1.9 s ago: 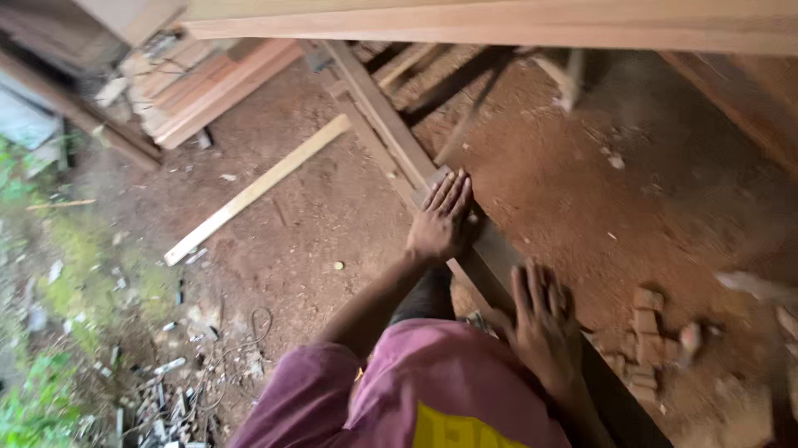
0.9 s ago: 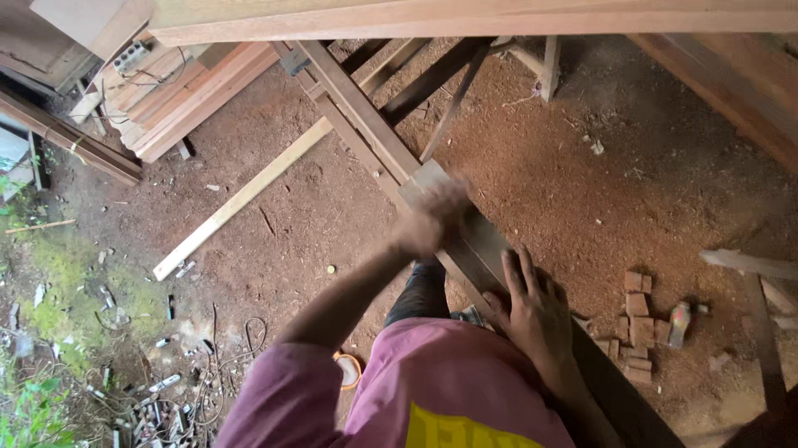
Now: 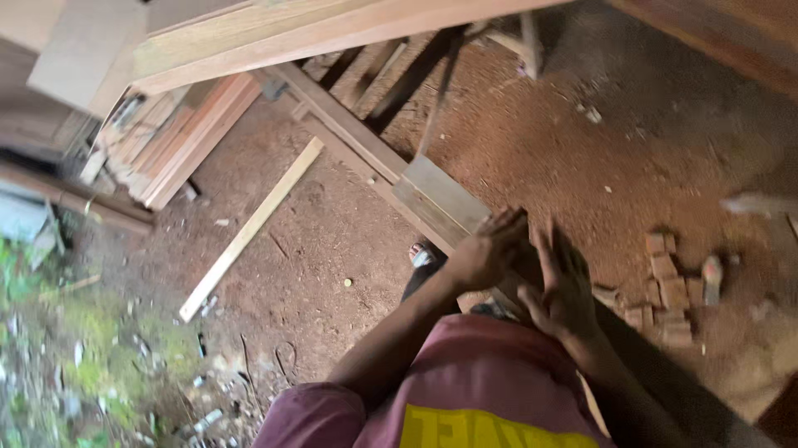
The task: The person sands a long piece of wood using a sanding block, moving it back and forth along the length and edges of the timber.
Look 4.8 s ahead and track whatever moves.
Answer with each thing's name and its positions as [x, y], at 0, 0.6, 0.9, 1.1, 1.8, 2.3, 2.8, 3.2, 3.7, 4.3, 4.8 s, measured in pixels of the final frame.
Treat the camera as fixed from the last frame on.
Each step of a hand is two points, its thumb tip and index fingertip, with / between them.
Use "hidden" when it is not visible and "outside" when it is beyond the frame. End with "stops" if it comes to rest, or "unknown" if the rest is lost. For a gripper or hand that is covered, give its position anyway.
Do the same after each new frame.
long grey-brown rebated timber: [592, 321] [600, 341] [607, 357] [622, 371] [612, 367] [610, 371] [614, 366] [601, 368] [601, 374] [585, 369] [581, 370]
dark sandpaper sanding block: [509, 229] [569, 280] [601, 308] [632, 334] [636, 340] [585, 310] [535, 275] [629, 345] [577, 318] outside outside
left hand: [515, 259]/[520, 221] [480, 202]/[468, 181] [477, 199]/[477, 190] [482, 220]/[476, 201] [494, 248]/[497, 230] [479, 281]/[502, 232] [483, 277]/[510, 229] [484, 288]/[514, 241] [495, 302]/[530, 267] [529, 380]/[575, 330] outside/[672, 400]
right hand: [512, 284]/[540, 227] [491, 255]/[518, 221] [464, 234]/[497, 208] [573, 300]/[632, 298] [588, 308]/[647, 310] [539, 286]/[590, 280] [508, 274]/[553, 257] [575, 300]/[632, 300] [545, 304]/[598, 292] [663, 410]/[726, 413] outside

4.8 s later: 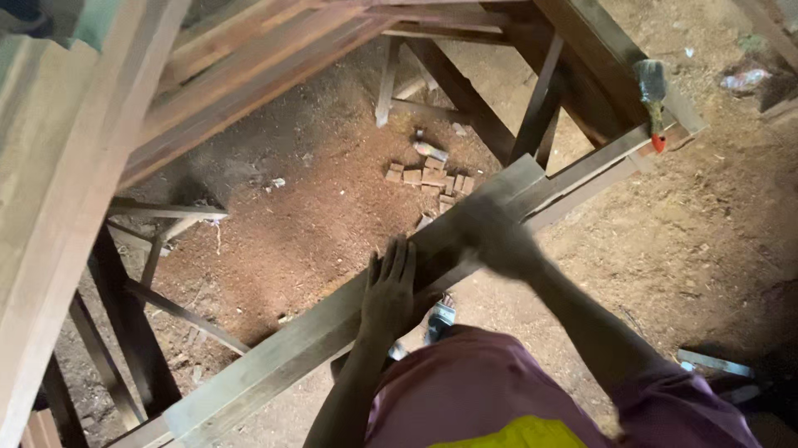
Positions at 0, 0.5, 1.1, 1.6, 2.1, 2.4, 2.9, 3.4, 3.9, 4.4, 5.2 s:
long grey-brown rebated timber: [368, 301] [365, 301] [366, 297] [365, 296] [367, 296] [366, 292] [365, 292] [367, 292] [380, 276] [383, 267] [371, 281]
dark sandpaper sanding block: [474, 217] [480, 210] [514, 190] [480, 211] [480, 208] [502, 200] [509, 188] [508, 187] [507, 171] [430, 210] [316, 293]
left hand: [440, 294]/[404, 245] [427, 267]/[415, 235] [423, 267]/[415, 240] [423, 267]/[413, 240] [428, 268]/[408, 236] [434, 273]/[412, 232] [427, 271]/[409, 231] [426, 269]/[408, 231] [383, 297]/[350, 265] [282, 343]/[242, 323] [291, 347]/[264, 318]
right hand: [473, 229]/[470, 211] [475, 233]/[475, 189] [489, 227]/[505, 188] [465, 251]/[476, 188] [471, 253]/[478, 188] [484, 241]/[491, 187] [481, 237]/[492, 192] [464, 241]/[487, 184] [477, 198]/[509, 156] [396, 253]/[413, 226] [309, 338]/[310, 296]

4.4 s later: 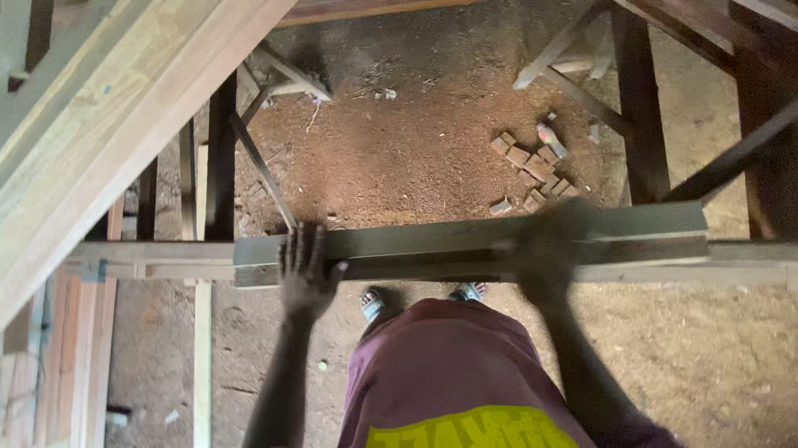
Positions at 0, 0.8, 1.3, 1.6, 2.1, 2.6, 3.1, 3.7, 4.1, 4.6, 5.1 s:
long grey-brown rebated timber: [471, 248] [459, 257] [460, 258] [464, 259] [460, 251] [459, 249] [459, 236] [454, 223] [449, 225] [446, 218] [449, 213]
dark sandpaper sanding block: [559, 224] [401, 237] [376, 239] [524, 250] [434, 233] [323, 235] [349, 230] [297, 225] [260, 235] [245, 237] [248, 237]
left hand: [346, 262]/[323, 226] [354, 272]/[343, 232] [337, 237]/[344, 228] [350, 245]/[348, 233] [324, 243]/[318, 223] [327, 261]/[324, 223] [385, 278]/[361, 219] [361, 240]/[316, 204] [304, 232]/[266, 215] [286, 228]/[237, 217] [295, 228]/[251, 217]
right hand: [497, 245]/[529, 229] [372, 272]/[394, 237] [353, 279]/[376, 239] [473, 248]/[494, 232] [404, 261]/[437, 230] [322, 286]/[342, 246] [436, 210]/[459, 209] [410, 204]/[437, 205] [409, 210]/[449, 212] [407, 208]/[446, 213] [405, 202]/[446, 207]

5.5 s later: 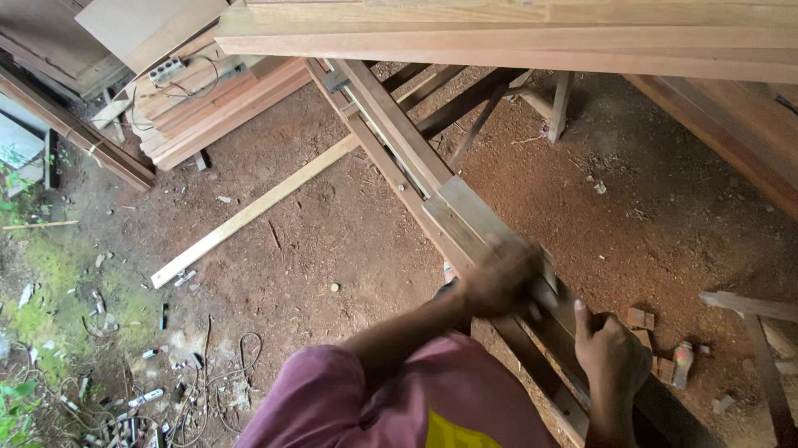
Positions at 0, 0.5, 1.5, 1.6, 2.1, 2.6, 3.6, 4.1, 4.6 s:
long grey-brown rebated timber: [605, 363] [596, 354] [590, 352] [590, 358] [592, 362] [591, 362] [587, 365] stops
dark sandpaper sanding block: [530, 274] [480, 222] [453, 209] [465, 215] [455, 211] [480, 233] [443, 189] [451, 195] [484, 253]
left hand: [529, 307]/[533, 254] [481, 256]/[483, 218] [457, 239]/[473, 219] [455, 243]/[477, 222] [443, 245]/[465, 217] [460, 233]/[479, 210] [442, 223]/[465, 205] [451, 234]/[469, 214] [479, 264]/[495, 240]
right hand: [581, 309]/[599, 345] [562, 303]/[590, 297] [533, 299]/[566, 261] [533, 302]/[566, 263] [532, 305]/[569, 265] [536, 304]/[570, 268] [536, 308]/[569, 271] [533, 311]/[568, 271] [529, 313]/[565, 272]

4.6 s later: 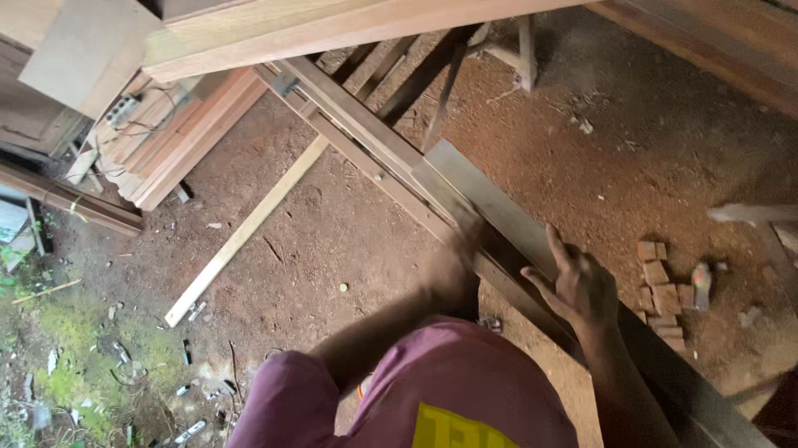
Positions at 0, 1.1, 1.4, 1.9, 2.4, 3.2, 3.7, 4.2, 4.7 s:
dark sandpaper sanding block: [468, 221] [422, 180] [481, 242] [476, 234] [447, 208] [513, 257] [403, 193] [498, 245] [521, 262]
left hand: [465, 234]/[476, 206] [437, 210]/[445, 185] [472, 239]/[489, 218] [465, 238]/[473, 212] [447, 226]/[451, 199] [500, 273]/[513, 259] [411, 203]/[409, 180] [483, 256]/[501, 239] [519, 299]/[531, 275]
right hand: [525, 273]/[554, 223] [527, 269]/[555, 219] [532, 263]/[558, 217] [525, 267]/[555, 219] [522, 271]/[553, 222] [520, 269]/[553, 221] [520, 265]/[545, 219] [532, 248]/[542, 216] [530, 251]/[541, 212]

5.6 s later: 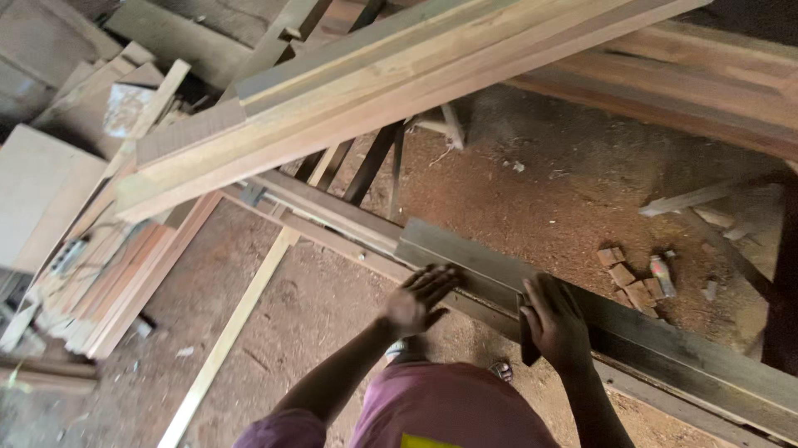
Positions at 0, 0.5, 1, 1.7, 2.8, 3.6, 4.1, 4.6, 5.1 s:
long grey-brown rebated timber: [592, 329] [611, 363] [631, 373] [632, 376] [628, 367] [632, 366] stops
dark sandpaper sanding block: [530, 326] [548, 344] [549, 361] [598, 383] [548, 356] [480, 328] [462, 315] [450, 310] [493, 330]
left hand: [453, 309]/[459, 276] [433, 285]/[433, 260] [477, 292]/[468, 271] [486, 277]/[457, 268] [485, 278]/[458, 278] stops
right hand: [524, 309]/[530, 287] [485, 352]/[532, 330] [538, 371]/[527, 334] [572, 377]/[584, 352] [543, 345]/[554, 350] [467, 322]/[471, 311] [447, 315]/[456, 304] [454, 326]/[466, 308] [493, 334]/[508, 317]

